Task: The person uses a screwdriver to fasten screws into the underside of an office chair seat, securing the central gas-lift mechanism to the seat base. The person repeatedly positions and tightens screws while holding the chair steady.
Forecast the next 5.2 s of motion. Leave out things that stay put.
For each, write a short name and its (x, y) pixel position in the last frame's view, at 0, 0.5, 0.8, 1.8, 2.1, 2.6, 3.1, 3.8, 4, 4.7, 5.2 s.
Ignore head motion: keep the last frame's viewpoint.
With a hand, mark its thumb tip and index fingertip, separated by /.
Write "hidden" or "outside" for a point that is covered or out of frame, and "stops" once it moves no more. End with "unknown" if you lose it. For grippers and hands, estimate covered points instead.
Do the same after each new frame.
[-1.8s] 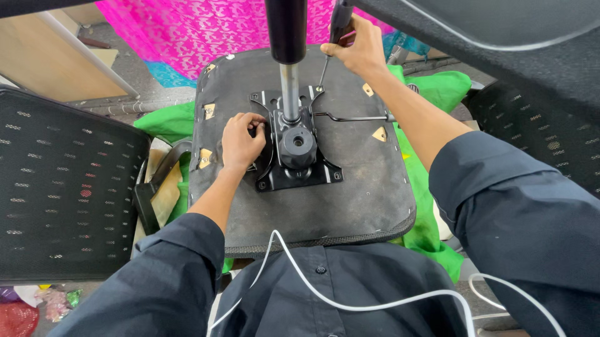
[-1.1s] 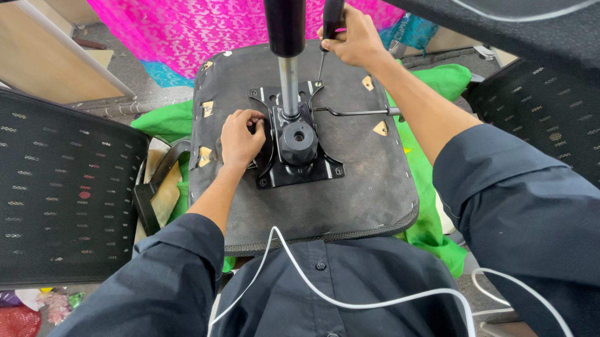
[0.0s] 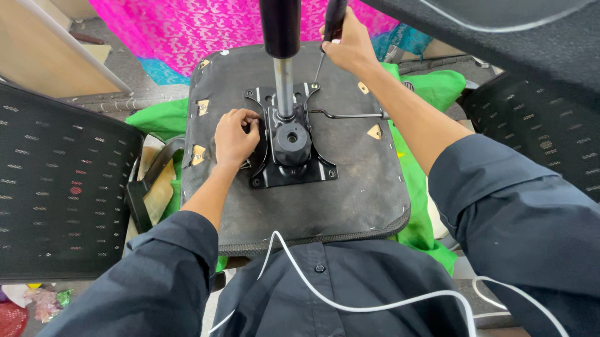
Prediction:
left hand: (256, 123)/(256, 119) (256, 123)/(255, 119) (255, 122)/(256, 119) (300, 98)/(297, 97) (303, 100)/(300, 97) stops

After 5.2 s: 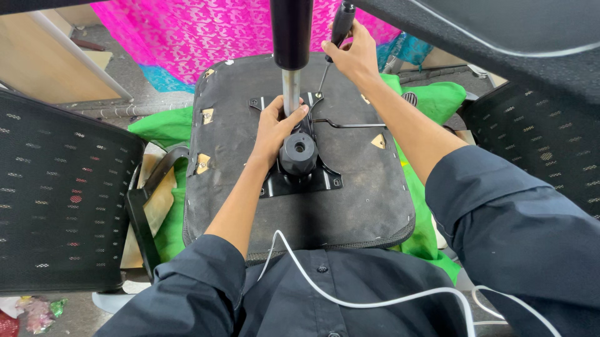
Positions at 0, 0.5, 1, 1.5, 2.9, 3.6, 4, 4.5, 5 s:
right hand: (325, 45)/(335, 27) (334, 44)/(347, 25) (335, 45)/(344, 24) (329, 47)/(342, 30) (333, 44)/(342, 29) (334, 43)/(348, 22) (340, 42)/(348, 26) (333, 42)/(347, 24) (330, 42)/(342, 25)

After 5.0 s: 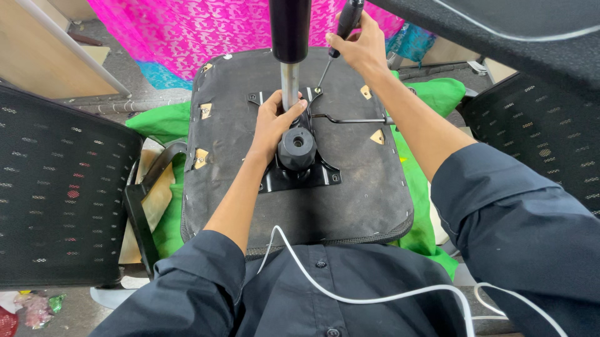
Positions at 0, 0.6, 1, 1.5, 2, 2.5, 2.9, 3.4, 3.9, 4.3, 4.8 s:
black-handled screwdriver: (340, 37) (339, 41) (338, 42) (335, 41) (337, 38) (336, 37) (333, 36) (336, 37) (338, 42) (367, 49) (344, 73)
left hand: (304, 103)/(301, 98) (304, 105)/(301, 100) (304, 105)/(300, 101) (305, 105)/(301, 100) (305, 103)/(302, 98) (305, 103)/(301, 98) (305, 102)/(301, 97) (305, 103)/(301, 97) (303, 106)/(300, 101) (295, 111)/(291, 91) (303, 110)/(299, 96)
right hand: (330, 39)/(342, 21) (329, 46)/(337, 28) (329, 49)/(338, 32) (324, 49)/(334, 37) (329, 42)/(336, 24) (330, 42)/(334, 19) (325, 42)/(337, 21) (326, 41)/(335, 23) (333, 47)/(342, 27) (366, 39)/(379, 26) (333, 75)/(350, 59)

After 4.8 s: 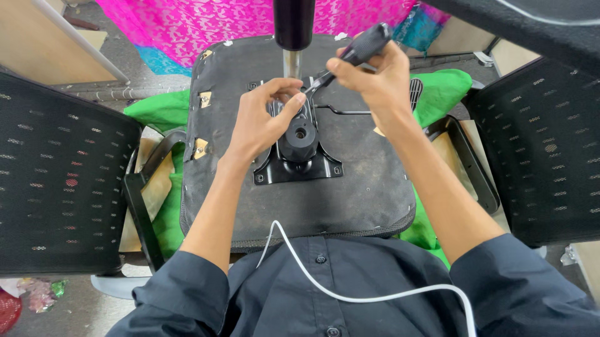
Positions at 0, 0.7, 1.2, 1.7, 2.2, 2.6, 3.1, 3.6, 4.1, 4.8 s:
black-handled screwdriver: (345, 61) (248, 109) (248, 121) stops
left hand: (302, 99)/(298, 85) (268, 100)/(261, 120) (262, 113)/(258, 130) (264, 115)/(259, 137) stops
right hand: (333, 62)/(351, 46) (330, 73)/(330, 71) (314, 79)/(325, 73) (317, 78)/(321, 75) (320, 78)/(324, 69) (317, 79)/(324, 67) (320, 77)/(325, 59) (315, 78)/(326, 61) (317, 77)/(327, 56) (318, 77)/(324, 53)

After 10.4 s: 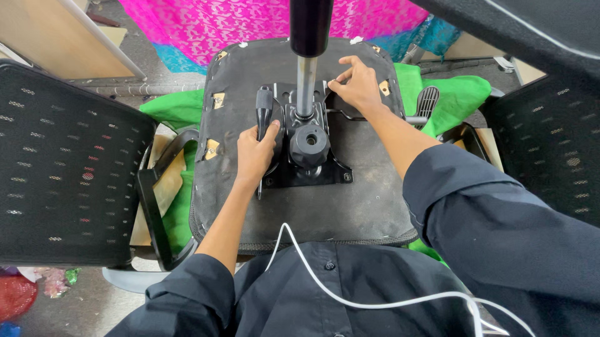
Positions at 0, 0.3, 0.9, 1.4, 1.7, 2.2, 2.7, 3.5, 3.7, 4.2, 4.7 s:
black-handled screwdriver: (262, 130) (261, 130) (261, 129) (262, 128) (262, 129) (262, 129) (262, 129) (263, 128) (262, 127) (243, 129) (258, 151)
small metal screw: (333, 82) (333, 81) (332, 81) (332, 81) (332, 82) (332, 81) (329, 83) (329, 80) (334, 69) (343, 81) (308, 126)
left hand: (277, 121)/(270, 144) (277, 121)/(270, 144) (276, 121)/(270, 143) (277, 121)/(270, 143) (277, 121)/(270, 144) (277, 121)/(270, 144) (277, 121)/(270, 144) (277, 120)/(271, 143) (276, 119)/(270, 140) (247, 111)/(250, 128) (278, 138)/(289, 143)
right hand: (333, 85)/(342, 62) (332, 83)/(338, 59) (332, 83)/(342, 60) (333, 83)/(340, 60) (332, 84)/(343, 61) (333, 83)/(342, 60) (334, 82)/(334, 62) (331, 81)/(339, 58) (336, 71)/(348, 45) (347, 89)/(354, 69) (314, 136)/(323, 110)

